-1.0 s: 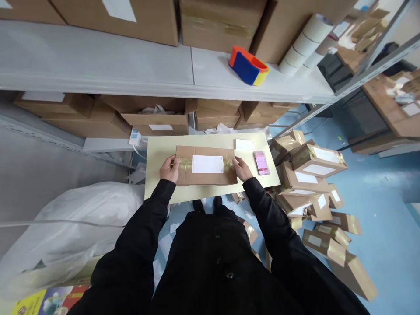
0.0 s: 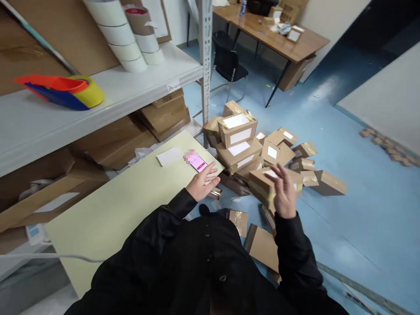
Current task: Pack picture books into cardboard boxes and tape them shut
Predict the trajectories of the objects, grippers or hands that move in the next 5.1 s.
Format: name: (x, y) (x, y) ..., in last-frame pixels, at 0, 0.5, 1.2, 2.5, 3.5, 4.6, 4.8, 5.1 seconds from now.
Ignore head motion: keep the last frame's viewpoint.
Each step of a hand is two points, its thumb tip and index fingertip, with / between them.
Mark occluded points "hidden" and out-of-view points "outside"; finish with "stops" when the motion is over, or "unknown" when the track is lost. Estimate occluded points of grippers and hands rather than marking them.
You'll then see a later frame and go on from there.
yellow and purple picture book: outside outside outside outside outside (68, 297) (73, 270) (87, 249)
left hand: (221, 179)/(216, 162) (107, 230)/(102, 222) outside outside outside outside/(68, 313) (50, 312)/(70, 287) (49, 287)/(65, 266)
right hand: (279, 179)/(279, 163) (143, 197)/(139, 181) outside outside outside (48, 283)/(66, 256) (72, 256)/(85, 242) (94, 235)/(104, 227)

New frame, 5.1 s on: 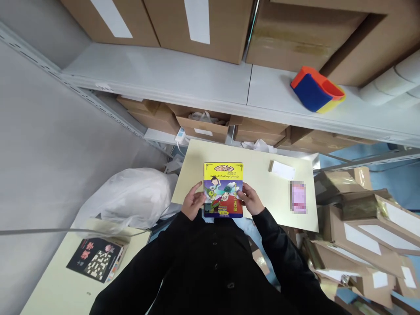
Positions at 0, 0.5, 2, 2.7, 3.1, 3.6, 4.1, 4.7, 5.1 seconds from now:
yellow and purple picture book: (223, 190) (219, 187) (222, 193) (234, 191) (239, 198) (228, 184) (214, 175) (198, 162) (196, 153)
left hand: (206, 194)/(203, 182) (208, 192)/(210, 188) (209, 203)/(211, 185) (209, 198)/(209, 190) (218, 199)/(221, 195) (209, 195)/(208, 187) (199, 188)/(199, 181) (192, 183)/(189, 170) (188, 172)/(188, 162)
right hand: (237, 190)/(235, 185) (238, 190)/(236, 181) (249, 176)/(247, 172) (263, 178)/(260, 173) (246, 170)/(241, 167) (249, 165)/(247, 164) (232, 197)/(233, 180) (208, 180)/(213, 167) (204, 169)/(209, 160)

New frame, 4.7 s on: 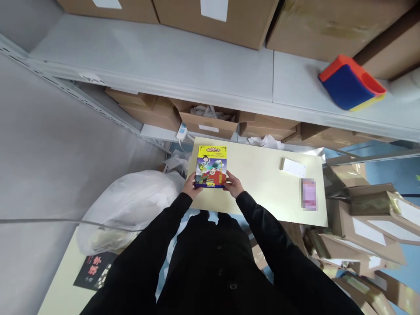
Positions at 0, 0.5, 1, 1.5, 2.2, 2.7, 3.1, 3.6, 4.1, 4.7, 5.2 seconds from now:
yellow and purple picture book: (211, 166) (205, 155) stops
orange and blue tape dispenser: (350, 85) (350, 85) (350, 85) (350, 85) (350, 85) (350, 85) (322, 135) (295, 181) (280, 191) stops
left hand: (204, 188)/(198, 174) (195, 175)/(194, 163) (194, 174)/(194, 162) (195, 189)/(192, 182) (183, 227)/(178, 219) (315, 136)/(305, 128) unknown
right hand: (222, 184)/(224, 169) (213, 170)/(217, 160) (212, 172)/(216, 161) (223, 188)/(222, 181) (214, 201)/(211, 198) (363, 111)/(386, 99) unknown

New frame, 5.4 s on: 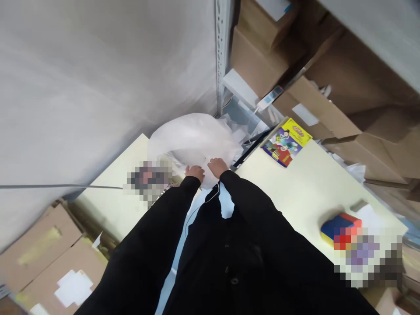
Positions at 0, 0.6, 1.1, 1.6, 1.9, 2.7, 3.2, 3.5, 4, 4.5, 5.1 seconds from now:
long white foam wrapping sheet: hidden hidden hidden hidden hidden (209, 180) (205, 197) (217, 186) (273, 198) (279, 202) (275, 186)
small white foam scrap: hidden hidden hidden (218, 177) (228, 206) hidden hidden hidden hidden hidden hidden
left hand: (202, 175)/(205, 174) (205, 182)/(206, 179) (212, 176)/(200, 155) (211, 176)/(208, 158) (203, 169)/(205, 164) (200, 169)/(201, 164) (196, 185)/(202, 178) (200, 175)/(199, 173) (232, 205)/(242, 175) (268, 169)/(261, 172) (268, 185)/(266, 167)
right hand: (212, 167)/(210, 169) (209, 179)/(211, 173) (215, 162)/(211, 158) (227, 161)/(224, 169) (227, 190)/(228, 186) (209, 188)/(214, 168) (223, 199)/(225, 193) (247, 190)/(250, 190) (312, 197)/(305, 193) (334, 225)/(332, 221) (298, 213)/(312, 201)

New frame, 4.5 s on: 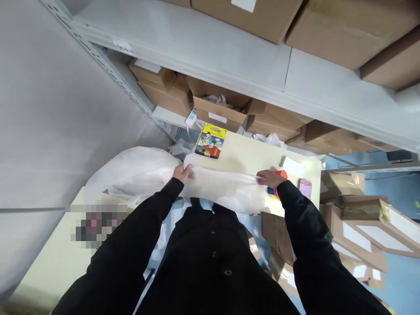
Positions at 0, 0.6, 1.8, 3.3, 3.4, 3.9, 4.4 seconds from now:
yellow and purple picture book: (211, 141) (211, 141) (211, 131) (244, 183) (245, 184) (257, 181) (233, 176)
long white foam wrapping sheet: (223, 187) (225, 178) (213, 177) (213, 177) (214, 177) (231, 176) (226, 177)
left hand: (192, 166)/(193, 171) (211, 179)/(204, 165) (198, 144)/(198, 139) (236, 199)/(236, 184) (235, 200)/(235, 184) (258, 199)/(262, 186) (222, 176)/(221, 175)
right hand: (258, 183)/(257, 181) (245, 189)/(250, 175) (218, 146)/(221, 139) (251, 196)/(261, 190) (250, 194)/(255, 189) (262, 193)/(264, 190) (230, 180)/(226, 176)

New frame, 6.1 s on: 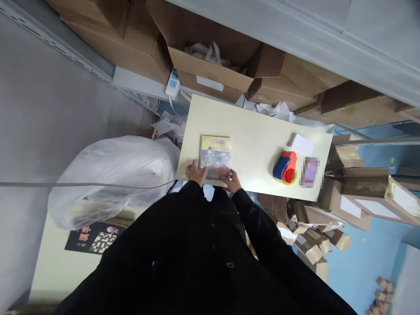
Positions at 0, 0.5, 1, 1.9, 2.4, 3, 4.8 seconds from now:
yellow and purple picture book: (215, 158) (206, 120) (207, 125) (207, 125) (207, 125) (207, 125) hidden
long white foam wrapping sheet: (215, 158) (206, 120) (207, 125) (207, 125) (207, 125) (207, 125) hidden
left hand: (207, 167)/(197, 161) (202, 140)/(191, 131) (200, 180)/(195, 172) outside outside outside outside
right hand: (223, 177)/(229, 168) (212, 148)/(219, 136) (220, 181)/(223, 163) outside/(128, 311) outside outside unknown

